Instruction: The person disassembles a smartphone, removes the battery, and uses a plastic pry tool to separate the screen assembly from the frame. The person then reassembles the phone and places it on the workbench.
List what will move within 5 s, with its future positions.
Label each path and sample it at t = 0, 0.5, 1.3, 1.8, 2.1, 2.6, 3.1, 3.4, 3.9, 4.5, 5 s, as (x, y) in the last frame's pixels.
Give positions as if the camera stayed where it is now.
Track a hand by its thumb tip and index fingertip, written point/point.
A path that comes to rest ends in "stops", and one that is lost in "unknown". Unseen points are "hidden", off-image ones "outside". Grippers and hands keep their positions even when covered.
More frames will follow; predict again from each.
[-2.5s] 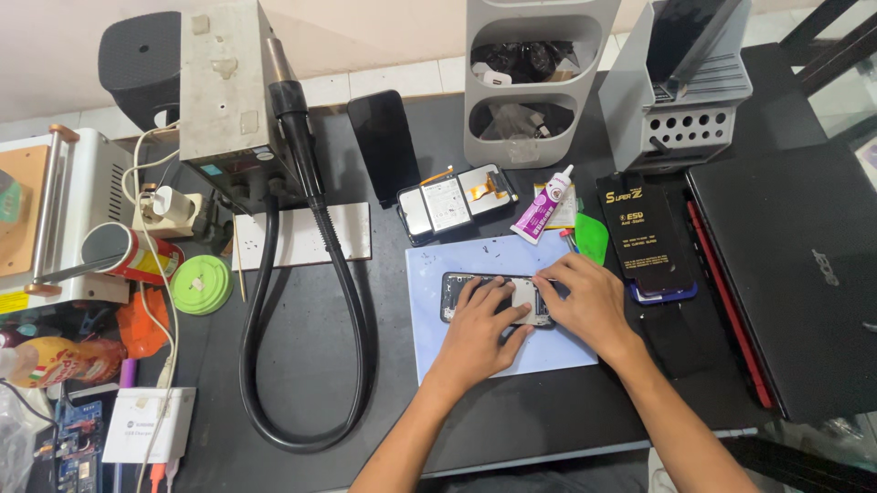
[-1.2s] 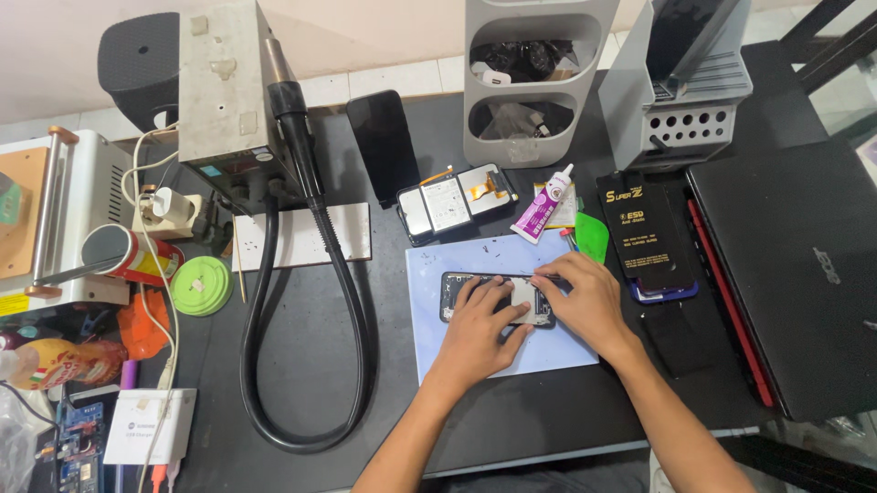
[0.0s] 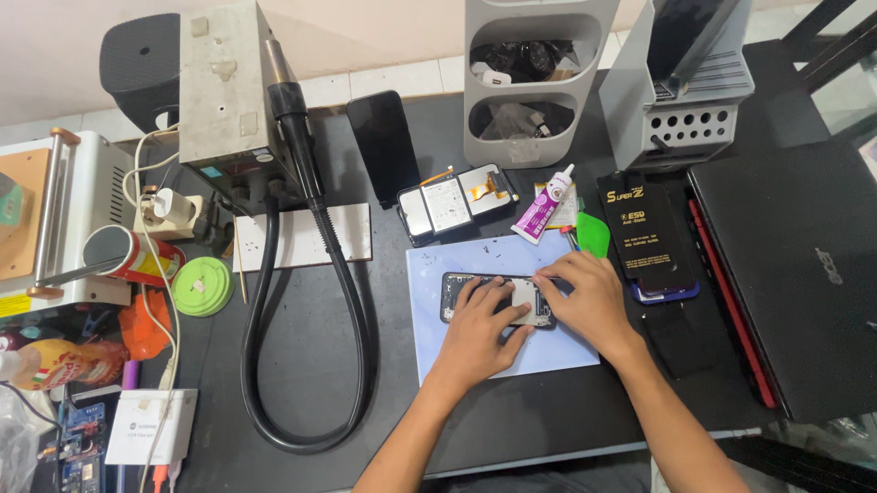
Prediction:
thin dark pry tool: (552, 283) (539, 284) (552, 282) (551, 283) (549, 283) (549, 285) (541, 281) (536, 279) (528, 275) stops
right hand: (538, 280)/(543, 277) (533, 285)/(535, 283) (537, 281)/(544, 279) (537, 281)/(541, 277) (533, 281)/(536, 278) (537, 281)/(540, 277) (522, 280)/(523, 276) (525, 281)/(528, 278) (512, 275)/(517, 272) (511, 277)/(517, 270) (506, 280)/(512, 272)

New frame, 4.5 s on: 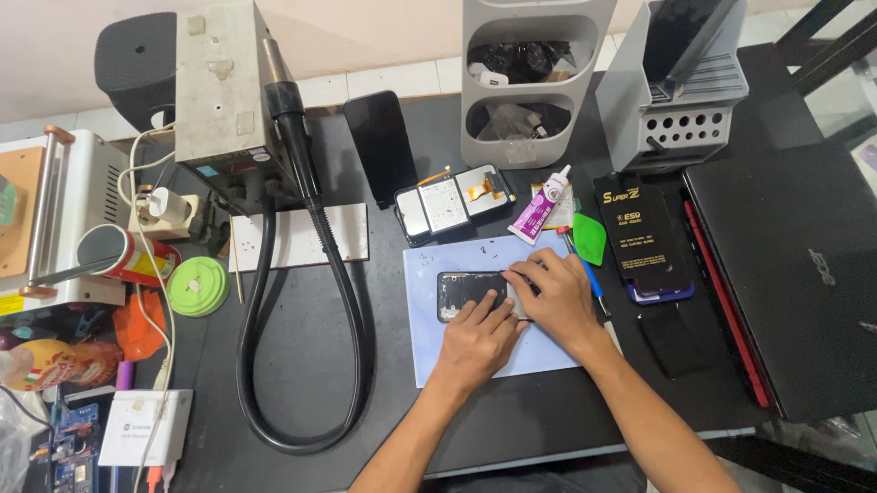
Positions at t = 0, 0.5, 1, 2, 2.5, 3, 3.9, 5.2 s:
left hand: (522, 326)/(511, 318) (521, 326)/(509, 318) (522, 324)/(509, 320) (523, 325)/(510, 321) (523, 324)/(511, 318) (523, 327)/(511, 323) (507, 309)/(502, 308) (443, 233)/(493, 229)
right hand: (508, 278)/(514, 271) (503, 280)/(508, 272) (506, 280)/(512, 269) (507, 277)/(512, 275) (511, 276)/(514, 273) (507, 278)/(511, 274) (513, 280)/(516, 271) (523, 265)/(524, 243)

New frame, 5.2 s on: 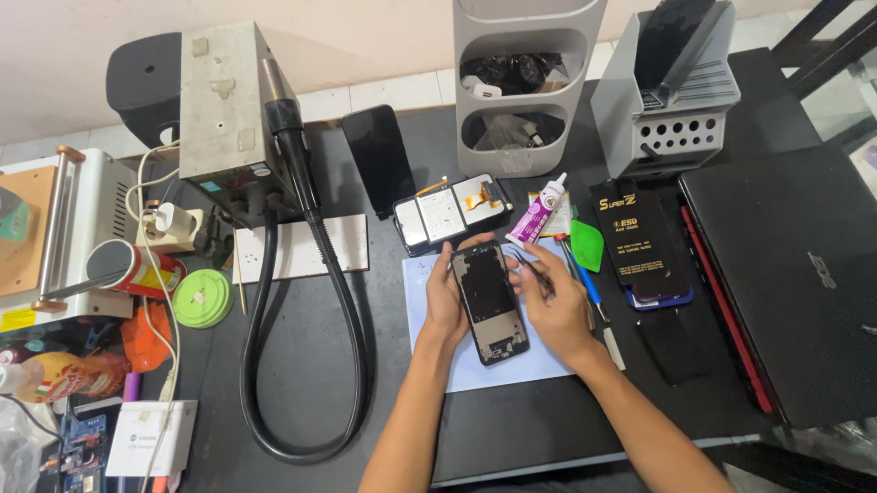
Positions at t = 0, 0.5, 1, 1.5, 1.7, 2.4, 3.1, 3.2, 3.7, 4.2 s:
opened smartphone frame: (491, 303) (491, 308) (492, 310) (493, 310) (491, 313) (490, 313) (490, 314) (490, 315) stops
thin dark pry tool: (534, 273) (500, 276) (503, 278) (503, 278) (503, 277) (507, 276) (510, 273) (515, 264) (480, 257) (482, 262)
left hand: (444, 242)/(493, 237) (453, 241)/(505, 242) (457, 242)/(509, 244) (457, 242)/(510, 246) (458, 241)/(514, 248) (455, 241)/(515, 251) (452, 243)/(513, 254) (451, 239)/(509, 252) (452, 234)/(508, 272) (458, 235)/(515, 270)
right hand: (523, 272)/(524, 250) (494, 277)/(493, 262) (494, 273)/(492, 258) (496, 272)/(494, 257) (494, 274)/(492, 260) (494, 273)/(494, 260) (498, 271)/(501, 258) (504, 264)/(509, 249) (483, 263)/(481, 253) (483, 267)/(488, 252)

